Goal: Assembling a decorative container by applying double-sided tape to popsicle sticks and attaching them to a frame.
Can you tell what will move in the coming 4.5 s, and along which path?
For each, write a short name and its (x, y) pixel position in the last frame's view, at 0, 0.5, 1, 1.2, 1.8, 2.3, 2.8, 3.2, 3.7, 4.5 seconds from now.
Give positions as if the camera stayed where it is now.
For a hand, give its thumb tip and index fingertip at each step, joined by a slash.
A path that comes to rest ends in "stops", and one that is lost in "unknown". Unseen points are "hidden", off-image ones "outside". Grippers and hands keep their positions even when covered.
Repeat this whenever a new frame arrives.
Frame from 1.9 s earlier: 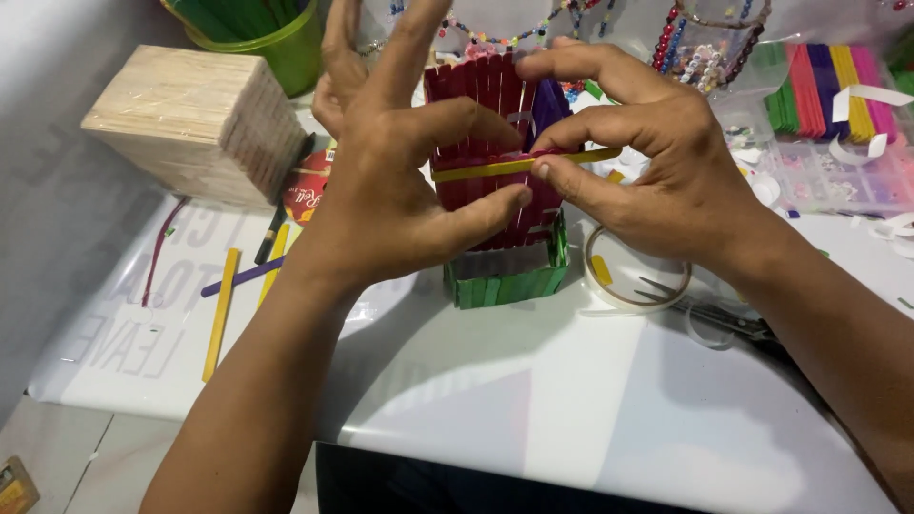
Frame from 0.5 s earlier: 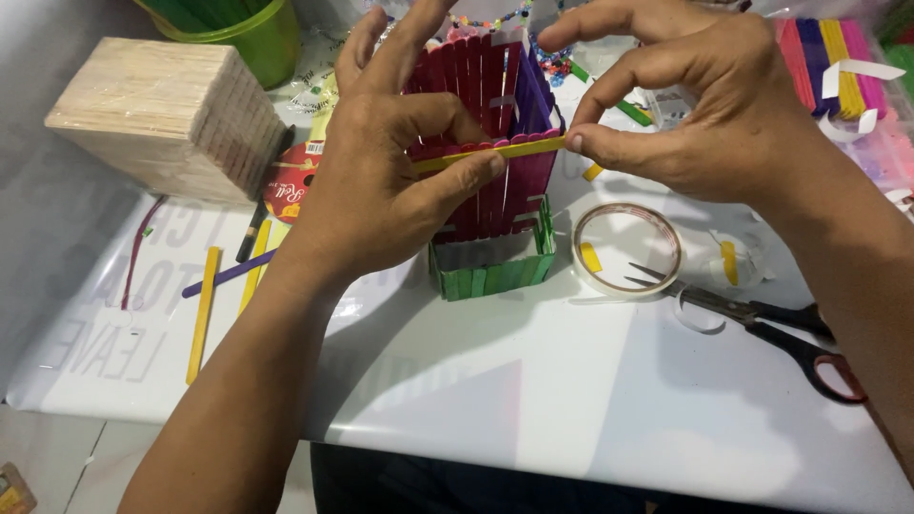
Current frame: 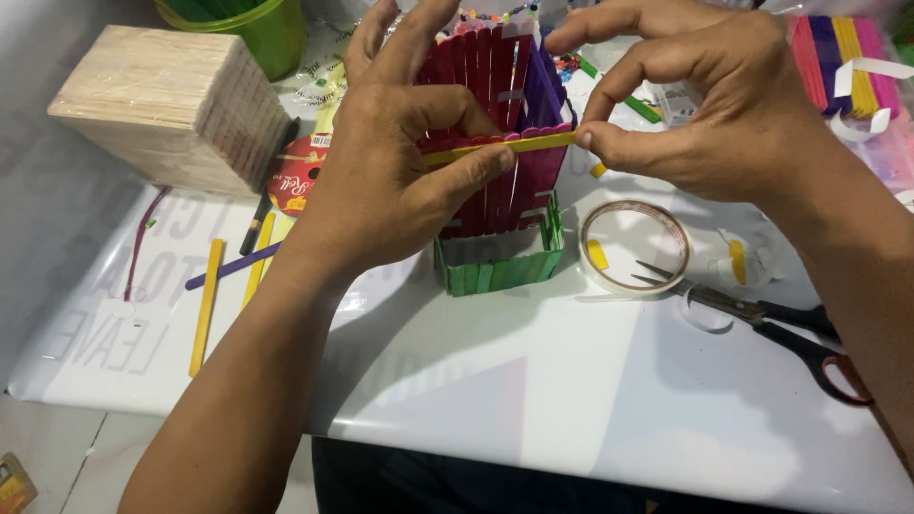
popsicle stick container: (500, 178) (494, 183) (486, 173) (482, 170) (484, 169) (483, 170) (509, 159) (491, 167) stops
yellow popsicle stick: (520, 146) (517, 145) (513, 141) (511, 140) (511, 137) (511, 139) (564, 123) (545, 127) (534, 131) (535, 128)
left hand: (509, 156)/(486, 162) (515, 149)/(488, 158) (397, 145)/(389, 39) (435, 180)/(446, 121) (435, 166)/(426, 148) (434, 166)/(447, 131) (470, 223)/(485, 49) (469, 191)/(453, 132) (486, 174)/(475, 167) (522, 205)/(473, 147)
right hand: (576, 125)/(593, 121) (532, 130)/(545, 133) (533, 124)/(535, 125) (535, 126)/(533, 124) (527, 123)/(532, 126) (532, 123)/(534, 125) (582, 100)/(584, 98) (563, 104)/(558, 102) (552, 103)/(557, 102) (544, 108)/(554, 106)

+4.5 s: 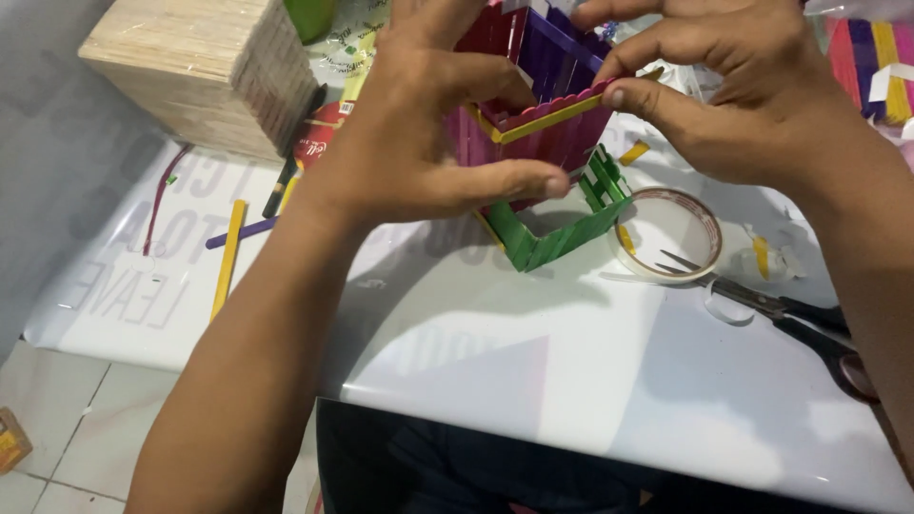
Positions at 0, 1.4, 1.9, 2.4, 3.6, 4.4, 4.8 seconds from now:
popsicle stick container: (543, 143) (513, 145) (492, 153) (490, 151) (522, 147) stops
yellow popsicle stick: (580, 107) (510, 140) (514, 137) (510, 130) (558, 119) stops
left hand: (572, 179)/(523, 118) (476, 129)/(468, 114) (477, 128)/(468, 119) (478, 123)/(464, 122) unknown
right hand: (592, 86)/(604, 85) (584, 168)/(612, 155) (579, 165)/(603, 150) (583, 133)/(605, 120) (580, 91)/(585, 108) (580, 101)/(582, 100) (577, 102)/(582, 101)

